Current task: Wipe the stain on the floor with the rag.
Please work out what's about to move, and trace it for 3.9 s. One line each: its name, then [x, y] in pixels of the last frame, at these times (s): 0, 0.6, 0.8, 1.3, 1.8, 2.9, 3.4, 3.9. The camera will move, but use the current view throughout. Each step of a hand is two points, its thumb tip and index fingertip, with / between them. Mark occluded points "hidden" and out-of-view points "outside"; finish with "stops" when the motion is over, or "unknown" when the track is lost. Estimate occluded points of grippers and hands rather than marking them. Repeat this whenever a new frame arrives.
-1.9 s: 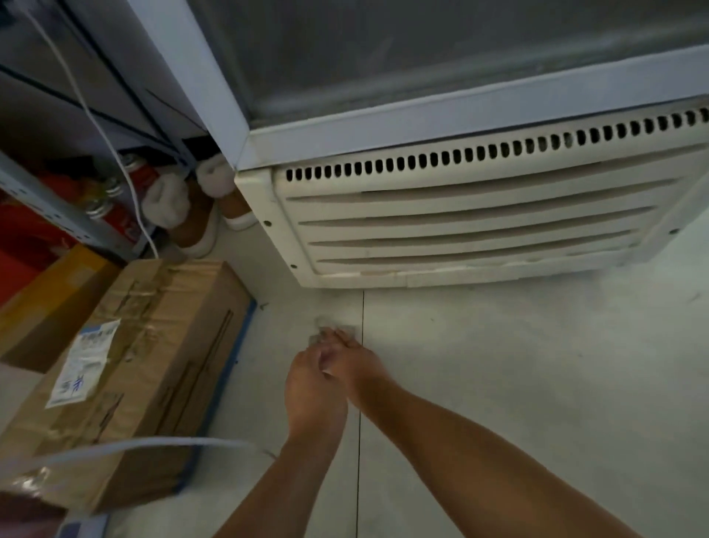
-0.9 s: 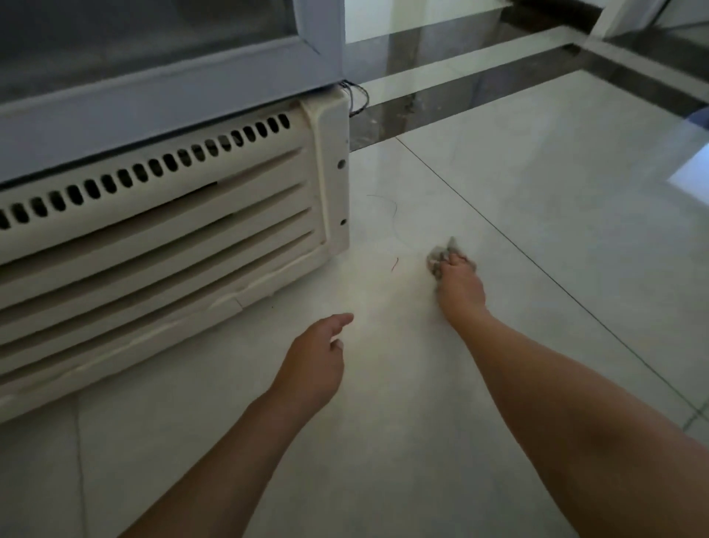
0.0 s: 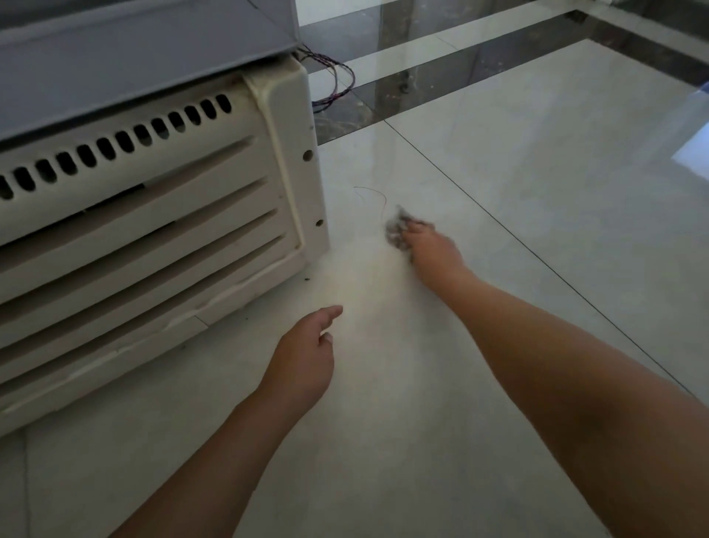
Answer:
small gray rag: [404, 230] [358, 223] [383, 213] [364, 206] [352, 202] [466, 240] [336, 273] [234, 334]
left hand: [324, 331]/[340, 305] [307, 327]/[322, 299] [346, 289]/[352, 259] [359, 262]/[365, 233] [389, 248]/[396, 205] [358, 365]/[372, 314] [217, 451]/[228, 384] outside/[36, 493]
right hand: [407, 247]/[394, 233] [369, 233]/[355, 220] [384, 221]/[378, 212] [367, 219]/[358, 212] [361, 209]/[355, 201] [461, 254]/[457, 239] [333, 288]/[326, 271] [238, 359]/[216, 346]

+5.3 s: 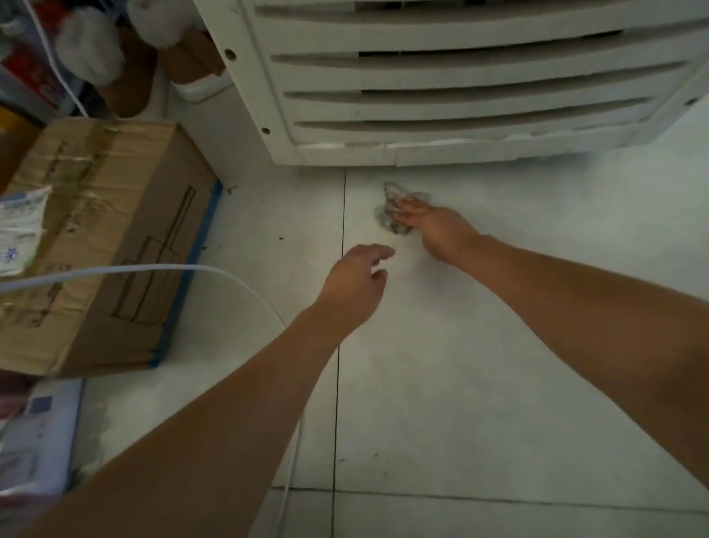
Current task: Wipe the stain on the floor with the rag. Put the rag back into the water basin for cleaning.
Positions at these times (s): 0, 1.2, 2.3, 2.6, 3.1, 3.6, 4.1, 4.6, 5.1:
small gray rag: [400, 209] [486, 422] [296, 296] [249, 265] [340, 280] [494, 392] outside outside outside
left hand: [380, 269]/[393, 249] [321, 415]/[359, 380] [180, 350]/[198, 306] [202, 335]/[212, 287] [275, 327]/[294, 297] [476, 466]/[507, 437] outside outside outside
right hand: [427, 227]/[398, 206] [467, 519]/[469, 446] unknown

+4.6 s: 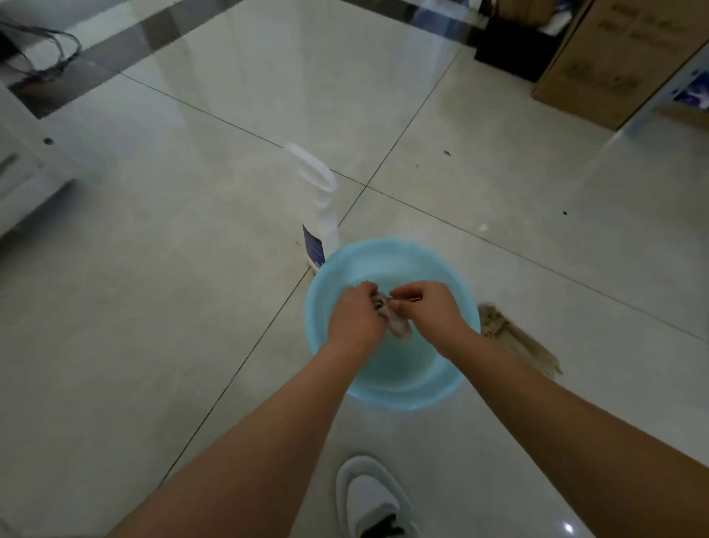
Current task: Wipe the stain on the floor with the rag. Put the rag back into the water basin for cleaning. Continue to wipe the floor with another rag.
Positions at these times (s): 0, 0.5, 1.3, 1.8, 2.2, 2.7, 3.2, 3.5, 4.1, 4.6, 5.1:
small gray rag: [391, 314] [394, 285] stops
brown rag: [517, 339] [517, 339] [482, 368] [347, 374] [275, 346] [204, 366] outside outside outside [51, 280] [17, 340]
light blue plastic basin: [392, 323] [394, 321] [420, 279] stops
left hand: [386, 312]/[380, 290] [317, 332]/[314, 306] [451, 352]/[471, 341] [337, 363]/[342, 359] [233, 349]/[230, 337] [37, 502]/[48, 479] outside outside outside outside outside
right hand: [392, 306]/[391, 296] [478, 318]/[481, 301] [493, 385]/[498, 374] [356, 380]/[347, 362] [282, 342]/[272, 322] [177, 424]/[182, 385] outside outside outside [37, 284]/[25, 264] [9, 362]/outside

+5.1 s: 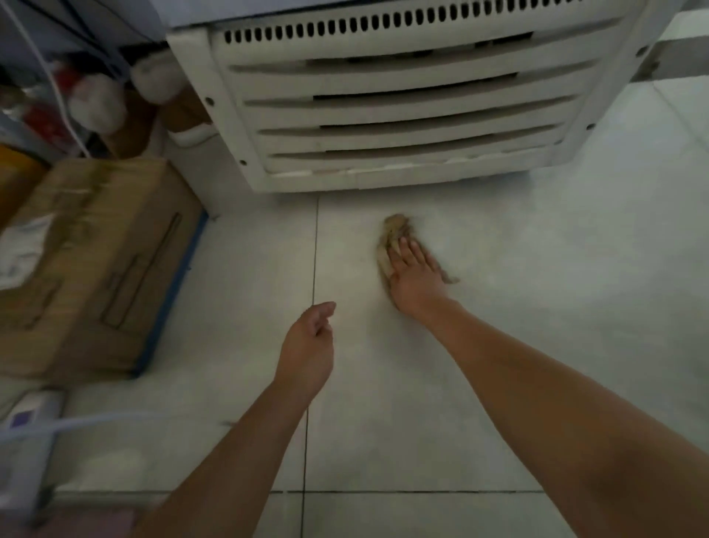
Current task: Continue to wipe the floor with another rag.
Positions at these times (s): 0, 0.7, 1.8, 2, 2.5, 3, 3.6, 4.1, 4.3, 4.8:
brown rag: [401, 253] [458, 292] [540, 413] [658, 424] outside [638, 284] [611, 306] [540, 201] [500, 205] [584, 280]
left hand: [325, 324]/[335, 304] [268, 400]/[267, 377] [538, 449]/[550, 422] [607, 445]/[622, 418] [634, 394]/[661, 379] [648, 314]/[651, 296] [600, 298]/[603, 284] [557, 218]/[561, 208] [569, 227]/[588, 220] [629, 290]/[623, 281]
right hand: [392, 269]/[392, 242] [462, 318]/[462, 275] [543, 446]/[543, 402] [663, 468]/[670, 413] outside [629, 306]/[631, 270] [591, 339]/[588, 306] [523, 219]/[522, 197] [508, 220]/[503, 200] [552, 318]/[555, 293]

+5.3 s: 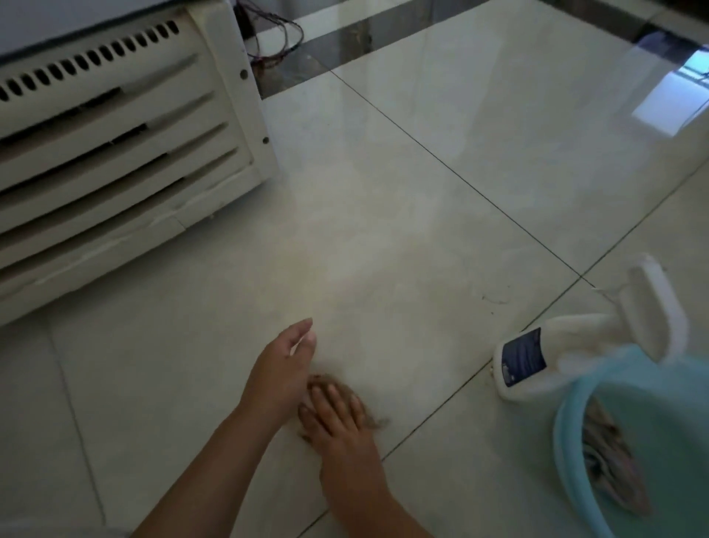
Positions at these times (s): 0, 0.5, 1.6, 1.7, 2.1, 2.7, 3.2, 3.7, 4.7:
brown rag: [336, 402] [369, 373] outside outside outside [404, 483] outside [428, 451] outside
left hand: [314, 332]/[316, 318] [260, 411]/[265, 386] outside outside outside outside outside outside/[418, 531] outside
right hand: [319, 448]/[297, 419] [383, 429]/[358, 385] outside outside outside [427, 521]/[401, 480] outside [447, 490]/[429, 449] outside

